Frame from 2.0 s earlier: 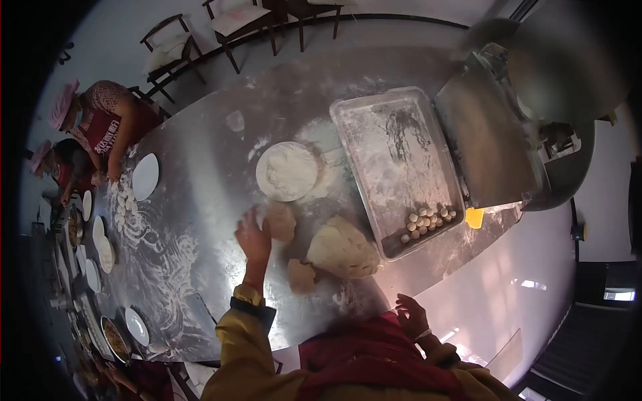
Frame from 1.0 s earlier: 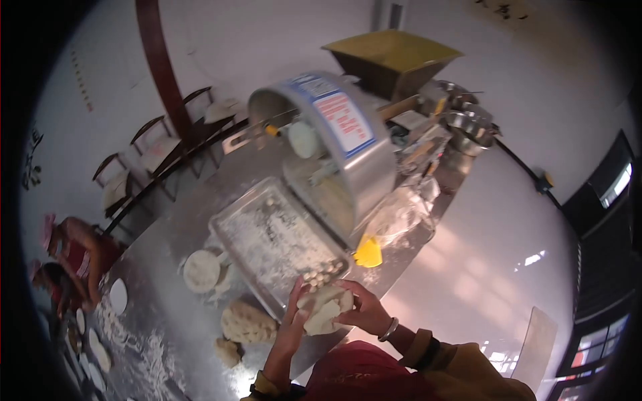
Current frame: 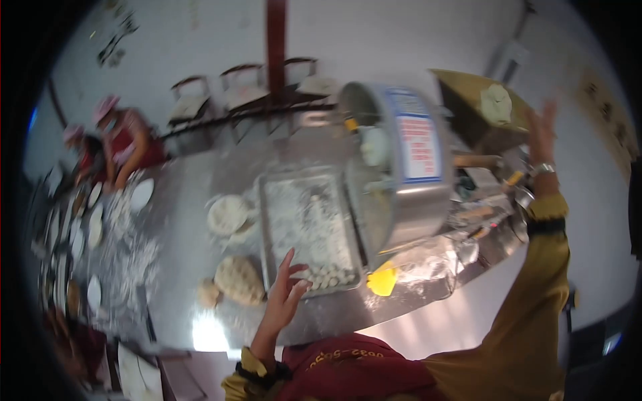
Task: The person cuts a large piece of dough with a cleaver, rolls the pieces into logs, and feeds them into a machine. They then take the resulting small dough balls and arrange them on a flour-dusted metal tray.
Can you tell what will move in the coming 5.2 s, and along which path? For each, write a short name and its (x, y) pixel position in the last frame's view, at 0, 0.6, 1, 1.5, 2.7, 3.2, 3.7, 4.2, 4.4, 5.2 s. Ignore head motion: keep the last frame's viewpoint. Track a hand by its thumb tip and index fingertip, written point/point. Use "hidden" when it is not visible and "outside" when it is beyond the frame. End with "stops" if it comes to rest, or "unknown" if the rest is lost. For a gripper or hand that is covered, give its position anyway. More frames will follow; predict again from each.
small lump of dough: (208, 294) (208, 294) (208, 294) (208, 294) (208, 294) (192, 279) (197, 282) stops
large mass of dough: (240, 280) (240, 280) (240, 280) (240, 280) (240, 280) (240, 280) (238, 276) (238, 276) (235, 274) (217, 309)
left hand: (301, 281)/(290, 253) (228, 226)/(231, 212) (235, 210)/(237, 205) (308, 233)/(311, 227) (208, 312)/(194, 291) (187, 277)/(184, 264) (220, 277)/(223, 273) (221, 280)/(222, 277) (197, 315)/(196, 315) (212, 320)/(208, 288)
right hand: (528, 109)/(545, 93) (383, 334)/(389, 323) (365, 357)/(369, 347) (361, 354)/(364, 345) (347, 350)/(346, 342) (256, 314)/(259, 305) (245, 305)/(248, 291) (275, 328)/(277, 318) (266, 301)/(269, 292) (225, 334)/(228, 316)

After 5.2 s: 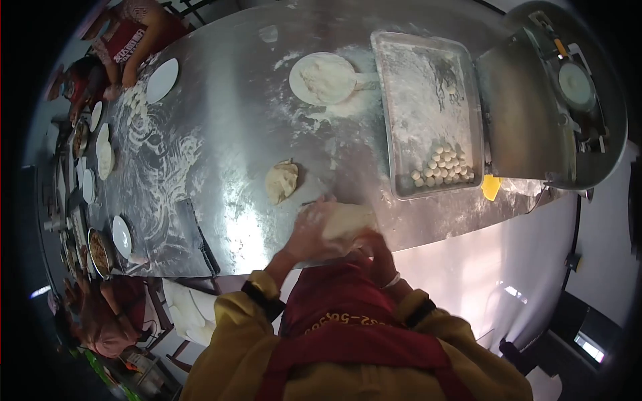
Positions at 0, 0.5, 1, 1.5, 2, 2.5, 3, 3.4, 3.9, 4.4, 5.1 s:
small lump of dough: (282, 180) (282, 180) (282, 180) (282, 180) (282, 180) (291, 154) (314, 140) (314, 140) (314, 140) (321, 142) (305, 155)
large mass of dough: (339, 227) (342, 215) (386, 240) (377, 233) (344, 212) (343, 208) (349, 208) stops
batch of small dough balls: (442, 167) (442, 167) (442, 167) (442, 167) (442, 167) (442, 167) (453, 159) (449, 141) (450, 118) (437, 147) (440, 153)
left hand: (334, 245)/(321, 196) (342, 237)/(332, 199) (372, 266)/(385, 240) (378, 250)/(378, 216) (328, 227)/(338, 197) (296, 166)/(296, 146) (309, 95)/(310, 81) (326, 87)/(329, 75) (368, 69)/(366, 59) (322, 145)/(313, 117) (309, 175)/(310, 140)
right hand: (352, 260)/(360, 235) (352, 234)/(361, 205) (398, 263)/(423, 225) (386, 255)/(402, 224) (357, 241)/(379, 195) (366, 206)/(388, 180) (424, 157)/(443, 148) (439, 116)/(443, 100) (444, 65)/(455, 58) (421, 130)/(434, 111) (401, 165)/(420, 153)

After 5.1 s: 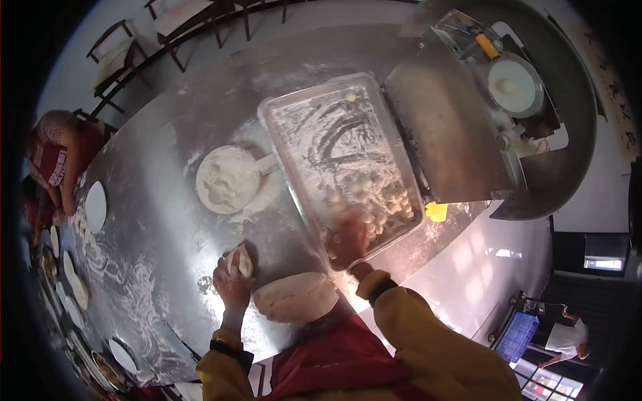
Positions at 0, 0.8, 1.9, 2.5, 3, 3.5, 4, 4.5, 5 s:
small lump of dough: (240, 264) (232, 243) (234, 265) (403, 317) (442, 294) (456, 287) (451, 285) (460, 294) (451, 278)
batch of small dough balls: (369, 213) (353, 210) (355, 221) (355, 221) (355, 221) (355, 221) (355, 221) (364, 219) (367, 222)
left hand: (251, 282)/(236, 253) (241, 252)/(230, 230) (241, 278)/(236, 258) (415, 318)/(412, 294) (427, 286)/(429, 273) (240, 187)/(236, 171) (270, 135)/(265, 127) (359, 166)/(364, 157) (348, 208)/(347, 193)
right hand: (334, 236)/(349, 217) (352, 201)/(370, 183) (392, 334)/(399, 319) (421, 303)/(404, 281) (459, 286)/(447, 279) (469, 275)/(459, 274) (463, 271)/(454, 273) (476, 281)/(463, 278) (464, 266)/(453, 265)

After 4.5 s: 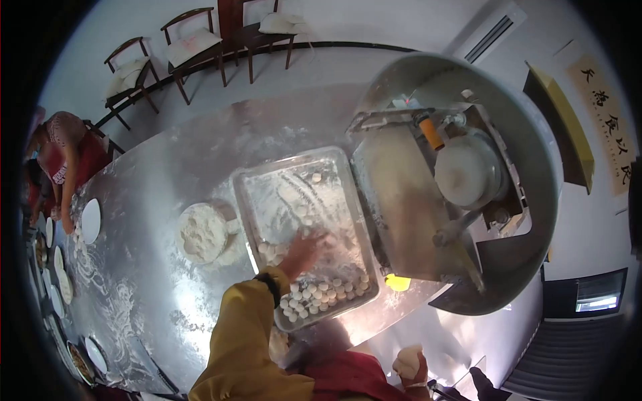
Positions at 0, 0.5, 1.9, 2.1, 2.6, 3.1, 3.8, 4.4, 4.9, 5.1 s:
small lump of dough: (407, 363) (399, 348) (415, 338) (430, 331) (449, 320) (421, 351) (623, 203) hidden hidden hidden
batch of small dough balls: (319, 286) (324, 288) (322, 286) (325, 281) (332, 280) (324, 281) stops
left hand: (315, 239)/(321, 231) (303, 275)/(303, 262) (336, 301)/(326, 289) (341, 292)/(324, 284) (344, 308)/(330, 299) (437, 361)/(411, 343) (407, 400)/(384, 398) (378, 386)/(365, 378) (385, 383)/(374, 373) (369, 394)/(359, 383)
right hand: (424, 353)/(411, 349) (412, 339)/(402, 336) (425, 327)/(414, 328) (439, 319)/(428, 321) (455, 309)/(446, 305) (425, 348)/(419, 327) unknown

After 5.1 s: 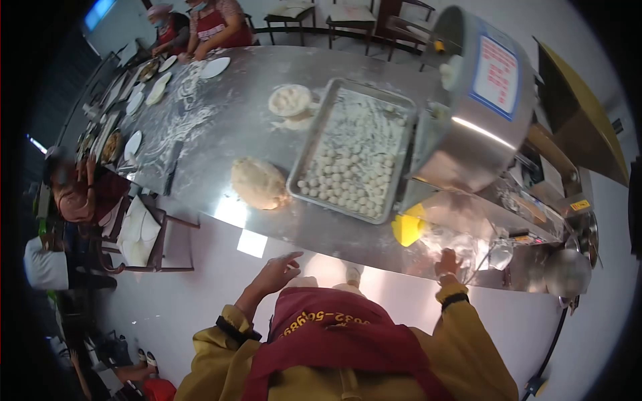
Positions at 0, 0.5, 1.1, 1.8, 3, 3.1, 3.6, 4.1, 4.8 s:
clear plastic bag: (453, 239) (262, 228) (209, 211) (249, 168) (244, 183) (243, 182) (251, 189) stops
left hand: (294, 271)/(297, 253) (231, 219)/(225, 176) (217, 189)/(217, 188) (253, 146)/(253, 147) (221, 169)/(226, 165) (220, 165)/(224, 163) (252, 108)/(257, 104) (284, 104)/(290, 97) (302, 112)/(309, 104)
right hand: (437, 263)/(441, 253) (315, 219)/(313, 201) (275, 220)/(279, 213) (288, 193)/(291, 199) (259, 223)/(257, 225) (256, 217)/(255, 220) (303, 228)/(302, 230) (378, 190)/(382, 192) (375, 124)/(393, 117)

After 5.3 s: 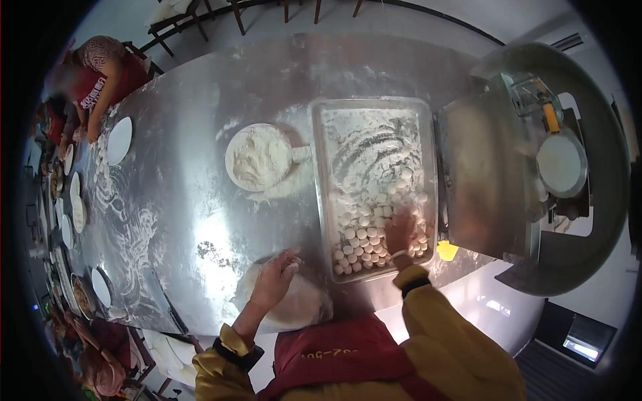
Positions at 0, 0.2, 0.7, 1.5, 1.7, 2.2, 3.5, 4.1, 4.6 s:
batch of small dough balls: (376, 236) (375, 234) (370, 231) (384, 234) (380, 225) (371, 221) (375, 207) (376, 222) (376, 222)
left hand: (294, 267)/(296, 251) (292, 290)/(294, 272) (281, 335)/(278, 320) (318, 388)/(314, 378) (315, 385)/(310, 375) (315, 372)/(309, 363) (324, 369)/(318, 360) (328, 384)/(323, 376) (323, 373)/(320, 367)
right hand: (375, 229)/(384, 211) (366, 247)/(374, 225) (384, 217)/(394, 197) (350, 284)/(352, 264) (373, 253)/(367, 235) (365, 147)/(379, 126) (343, 194)/(350, 168) (386, 289)/(383, 271) (464, 300)/(463, 296)

